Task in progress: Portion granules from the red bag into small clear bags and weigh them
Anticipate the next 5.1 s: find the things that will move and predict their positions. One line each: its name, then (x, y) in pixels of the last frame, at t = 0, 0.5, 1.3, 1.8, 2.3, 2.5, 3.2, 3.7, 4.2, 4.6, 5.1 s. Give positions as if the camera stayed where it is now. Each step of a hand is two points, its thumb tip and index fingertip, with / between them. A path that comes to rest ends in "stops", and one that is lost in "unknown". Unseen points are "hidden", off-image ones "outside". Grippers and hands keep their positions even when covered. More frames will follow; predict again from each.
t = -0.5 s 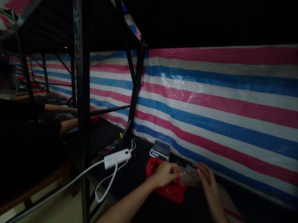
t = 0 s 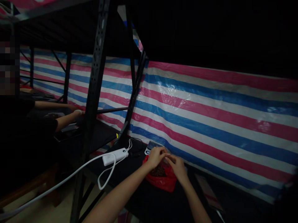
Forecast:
small clear zip bag: (165, 160) (167, 160) (165, 158) (167, 152) (161, 149) (162, 152) (164, 160) (165, 160) (165, 160) (165, 159) (163, 158)
left hand: (169, 151)/(168, 155) (170, 152)/(169, 154) (166, 154)/(164, 155) (164, 149)/(162, 151) (159, 146)/(155, 142) (161, 150)/(160, 145) (162, 151)/(163, 151) (163, 157)/(162, 156) (163, 157)/(162, 156) (162, 156)/(162, 156) (161, 154)/(160, 154)
right hand: (166, 156)/(163, 154) (169, 155)/(166, 155) (169, 155)/(167, 152) (170, 151)/(169, 150) (164, 157)/(164, 153) (166, 161)/(165, 153) (169, 157)/(167, 154) (170, 156)/(169, 154) (172, 156)/(170, 154) (171, 157)/(170, 154) (167, 159)/(166, 156)

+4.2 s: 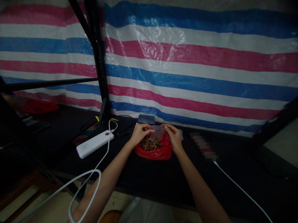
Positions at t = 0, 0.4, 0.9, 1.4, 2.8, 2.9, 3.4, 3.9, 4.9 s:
small clear zip bag: (158, 133) (157, 131) (154, 130) (157, 126) (158, 125) (156, 125) (156, 133) (156, 134) (176, 131)
left hand: (154, 130)/(153, 129) (153, 129)/(153, 130) (151, 127)/(151, 127) (151, 129)/(150, 129) (152, 131)/(152, 132) (153, 132)/(152, 132) (153, 134)/(152, 133) (153, 134)/(155, 135) (135, 120)/(138, 126)
right hand: (165, 127)/(163, 125) (163, 128)/(162, 124) (159, 131)/(158, 128) (159, 133)/(158, 133) (161, 133)/(161, 134) (160, 134)/(160, 134) (158, 135)/(159, 135) (156, 135)/(155, 136) (180, 134)/(182, 138)

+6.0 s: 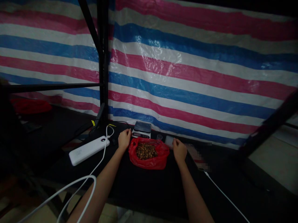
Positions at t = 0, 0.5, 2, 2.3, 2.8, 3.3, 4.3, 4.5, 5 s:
right hand: (174, 139)/(173, 141) (167, 140)/(167, 138) (151, 131)/(151, 131) (152, 133)/(150, 132) (148, 133)/(145, 134) (150, 133)/(148, 134) (151, 135)/(147, 136) (152, 136)/(148, 136) (156, 132)/(150, 128)

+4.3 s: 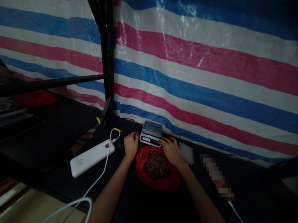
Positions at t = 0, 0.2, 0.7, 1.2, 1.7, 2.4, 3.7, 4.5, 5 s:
small clear zip bag: (186, 152) (186, 152) (186, 152) (186, 152) (186, 152) (186, 152) (188, 155) (162, 143) (157, 139)
small clear plastic cup: hidden hidden hidden (172, 146) (166, 157) (157, 164) (195, 177) stops
left hand: (137, 135)/(139, 135) (137, 135)/(139, 135) (134, 136)/(136, 135) (136, 137)/(139, 136) (134, 165)/(131, 157) (145, 171)/(139, 158) (185, 156)/(184, 155) (162, 146)/(164, 147) (158, 146)/(158, 148)
right hand: (163, 144)/(158, 143) (163, 144)/(158, 143) (169, 142)/(163, 135) (171, 147)/(170, 143) (170, 160)/(166, 159) (157, 167)/(153, 158) (215, 187)/(213, 177) (164, 144)/(162, 141) (164, 145)/(163, 145)

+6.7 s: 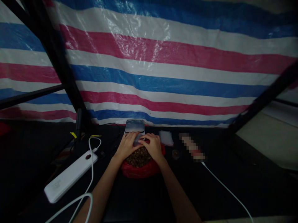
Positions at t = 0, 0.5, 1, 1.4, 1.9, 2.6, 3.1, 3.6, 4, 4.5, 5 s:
small clear zip bag: (138, 138) (138, 129) (137, 115) (135, 117) (138, 139) (144, 142) (138, 144) (143, 147) (142, 147) (141, 148) (138, 125)
small clear plastic cup: (176, 154) (176, 154) (176, 154) (176, 154) (176, 154) (176, 154) (177, 154) (174, 143) (150, 139) (146, 143) (148, 146)
left hand: (142, 144)/(140, 134) (150, 162)/(146, 152) (184, 198)/(182, 187) outside/(196, 211) (147, 152)/(140, 134) (148, 147)/(147, 136) (139, 141)/(139, 134) (149, 152)/(145, 140) (148, 151)/(144, 140) (147, 151)/(144, 140) (140, 128)/(138, 120)
right hand: (140, 140)/(141, 140) (146, 131)/(145, 131) (143, 114)/(143, 115) (142, 115)/(142, 117) (141, 143)/(139, 142) (148, 146)/(146, 145) (178, 157)/(183, 146) (171, 147)/(170, 138) (151, 144)/(145, 137) (150, 145)/(142, 141) (151, 150)/(147, 149)

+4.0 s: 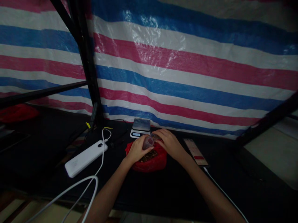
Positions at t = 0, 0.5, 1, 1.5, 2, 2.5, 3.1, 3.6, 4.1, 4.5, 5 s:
small clear zip bag: (148, 143) (148, 144) (145, 124) (142, 125) (142, 125) (142, 125) (144, 125) (144, 125) (148, 126) (146, 127) (144, 123)
small clear plastic cup: (156, 137) (152, 139) (153, 144) (146, 145) (145, 148) (147, 154) (154, 149) (164, 140) (157, 122) (152, 125) (160, 146)
left hand: (153, 148)/(150, 137) (153, 148)/(150, 137) (147, 127)/(146, 119) (131, 148)/(126, 149) (137, 153)/(138, 152) (135, 153)/(136, 151) (145, 131)/(144, 121) (149, 130)/(147, 122) (152, 129)/(152, 123) (153, 130)/(153, 125) (146, 125)/(147, 119)
right hand: (157, 141)/(152, 134) (156, 142)/(149, 138) (156, 148)/(152, 146) (149, 145)/(146, 144) (150, 149)/(145, 148) (145, 157)/(143, 150) (154, 154)/(152, 145) (162, 144)/(161, 135) (159, 124)/(156, 119) (155, 124)/(152, 123) (163, 148)/(159, 142)

